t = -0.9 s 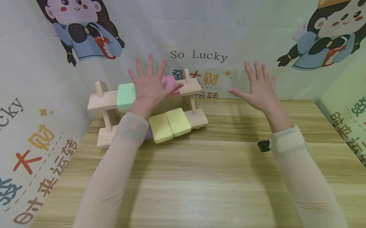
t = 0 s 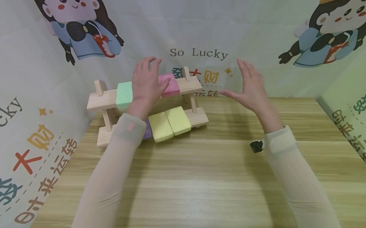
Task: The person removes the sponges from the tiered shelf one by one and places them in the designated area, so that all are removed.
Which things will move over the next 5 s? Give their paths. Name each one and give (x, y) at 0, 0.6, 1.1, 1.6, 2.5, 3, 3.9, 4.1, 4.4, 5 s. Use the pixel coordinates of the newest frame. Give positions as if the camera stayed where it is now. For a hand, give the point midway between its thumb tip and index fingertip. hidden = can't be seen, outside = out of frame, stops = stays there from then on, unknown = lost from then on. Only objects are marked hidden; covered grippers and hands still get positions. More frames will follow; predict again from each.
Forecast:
left hand: (162, 72) (159, 73) (157, 75) (152, 77) (119, 87) (104, 99) (106, 113) (106, 114) (107, 116) (108, 121)
right hand: (222, 78) (215, 83) (207, 87) (200, 91) (186, 92) (179, 90) (175, 89) (173, 89) stops

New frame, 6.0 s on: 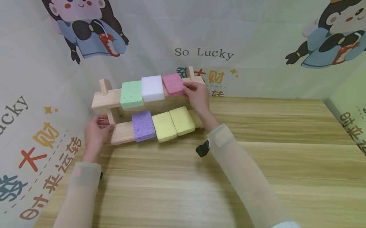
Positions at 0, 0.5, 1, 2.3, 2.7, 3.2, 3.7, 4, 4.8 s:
pink sponge: (173, 84) (178, 83) (183, 79) (202, 76) (208, 77) (215, 78) (219, 80) (222, 82) (226, 90)
right hand: (179, 88) (184, 87) (189, 84) (206, 82) (212, 82) (217, 84) (222, 86) (224, 89) (227, 96)

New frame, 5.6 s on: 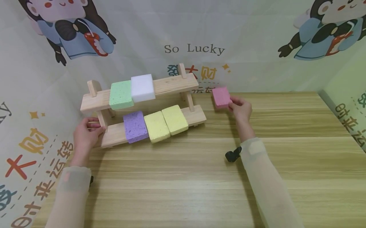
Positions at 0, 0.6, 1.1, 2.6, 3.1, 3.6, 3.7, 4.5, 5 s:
pink sponge: (221, 98) (220, 103) (218, 104) (215, 105) stops
right hand: (222, 101) (221, 106) (220, 108) (220, 109) (219, 102) (214, 98) (212, 97) (195, 93) (179, 92)

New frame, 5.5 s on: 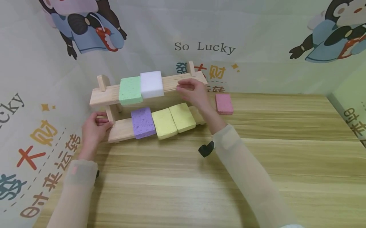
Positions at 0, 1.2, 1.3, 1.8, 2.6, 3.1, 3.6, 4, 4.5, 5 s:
white sponge: (152, 84) (152, 85) (152, 85) (153, 82) (159, 81) (163, 80) (170, 79) (178, 77) (191, 75) (202, 75)
right hand: (174, 88) (160, 86) (160, 86) (162, 86) (168, 84) (171, 84) (178, 83) (185, 82) (196, 82) (208, 82)

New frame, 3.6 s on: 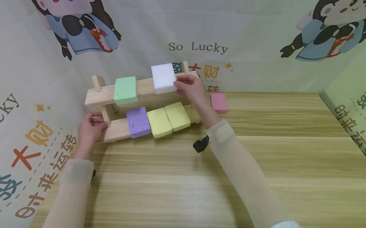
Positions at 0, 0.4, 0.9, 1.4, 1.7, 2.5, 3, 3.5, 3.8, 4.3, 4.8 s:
white sponge: (164, 79) (173, 76) (185, 75) (196, 75) (206, 75) (225, 80) (232, 84) (236, 88) (237, 90) (240, 94) (242, 98)
right hand: (172, 83) (180, 82) (191, 81) (202, 81) (211, 83) (227, 87) (233, 91) (236, 94) (238, 96) (240, 100) (241, 103)

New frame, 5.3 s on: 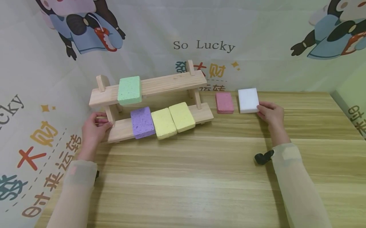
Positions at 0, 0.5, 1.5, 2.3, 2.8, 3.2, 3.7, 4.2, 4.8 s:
right hand: (247, 105) (247, 105) (247, 107) (249, 97) (242, 95) (235, 92) (226, 90) (219, 89) (209, 88)

